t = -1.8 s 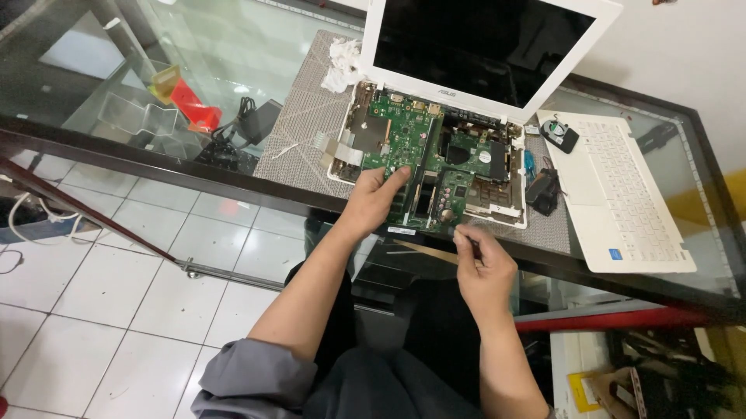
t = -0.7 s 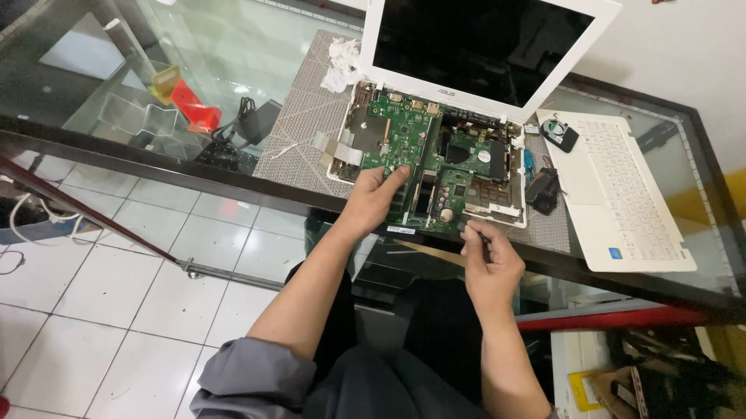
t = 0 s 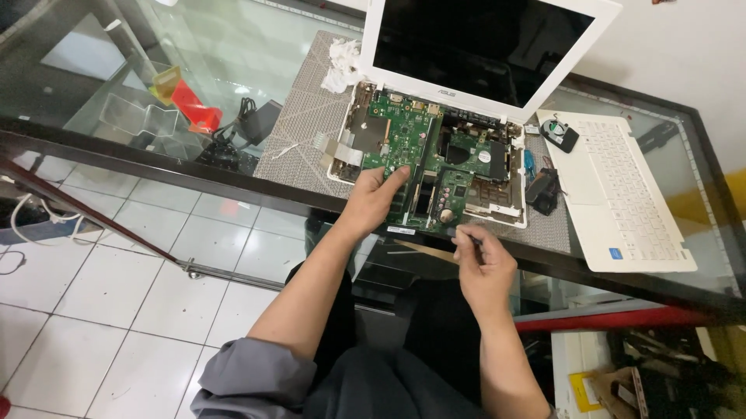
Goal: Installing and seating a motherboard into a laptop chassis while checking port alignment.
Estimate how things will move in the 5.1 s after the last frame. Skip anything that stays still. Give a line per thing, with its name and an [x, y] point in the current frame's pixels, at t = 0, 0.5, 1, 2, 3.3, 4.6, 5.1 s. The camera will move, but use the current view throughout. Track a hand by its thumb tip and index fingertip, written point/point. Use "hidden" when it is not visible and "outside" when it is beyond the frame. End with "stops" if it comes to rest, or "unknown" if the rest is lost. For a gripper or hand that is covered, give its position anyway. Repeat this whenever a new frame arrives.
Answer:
small black brush: [469, 239] [476, 226] [482, 217] [473, 207] [487, 198] [504, 213] [463, 229]
right hand: [462, 232]/[458, 228] [475, 223]/[471, 216] [481, 219]/[478, 211] [469, 205]/[468, 198] [481, 193]/[481, 187] [506, 213]/[504, 210] [460, 230]/[461, 223]

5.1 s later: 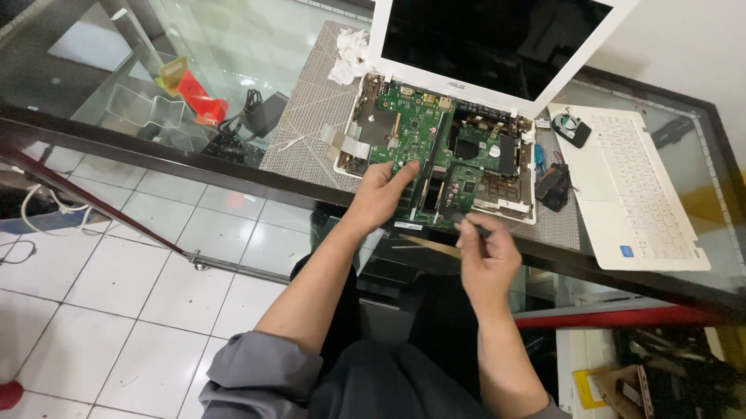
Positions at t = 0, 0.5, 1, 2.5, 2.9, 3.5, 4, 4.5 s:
small black brush: [470, 225] [450, 228] [440, 227] [440, 219] [442, 220] [449, 195] [443, 203] [538, 195]
right hand: [466, 225]/[467, 219] [440, 223]/[438, 217] [431, 222]/[430, 218] [431, 212]/[430, 204] [432, 212]/[430, 206] [444, 191]/[442, 184] [437, 196]/[433, 189] [539, 189]/[536, 188]

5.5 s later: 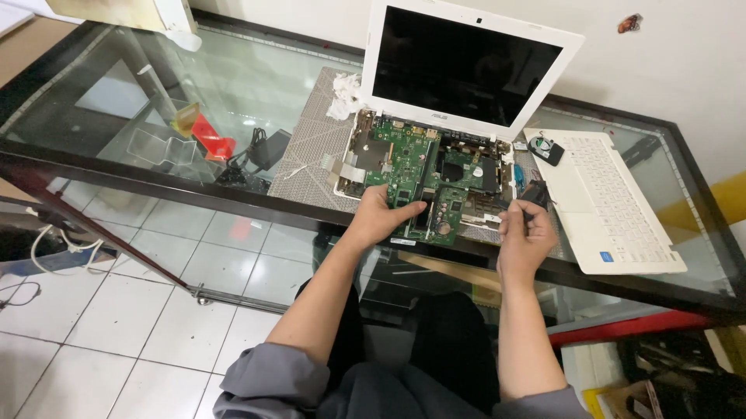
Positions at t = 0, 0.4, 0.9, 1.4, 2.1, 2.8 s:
small black brush: [521, 211] [520, 211] [518, 211] [462, 207] [444, 209] [451, 209]
right hand: [515, 205]/[513, 205] [513, 206]/[513, 204] [513, 206]/[512, 204] [460, 206]/[456, 200] [439, 204]/[435, 199] [447, 202]/[441, 197]

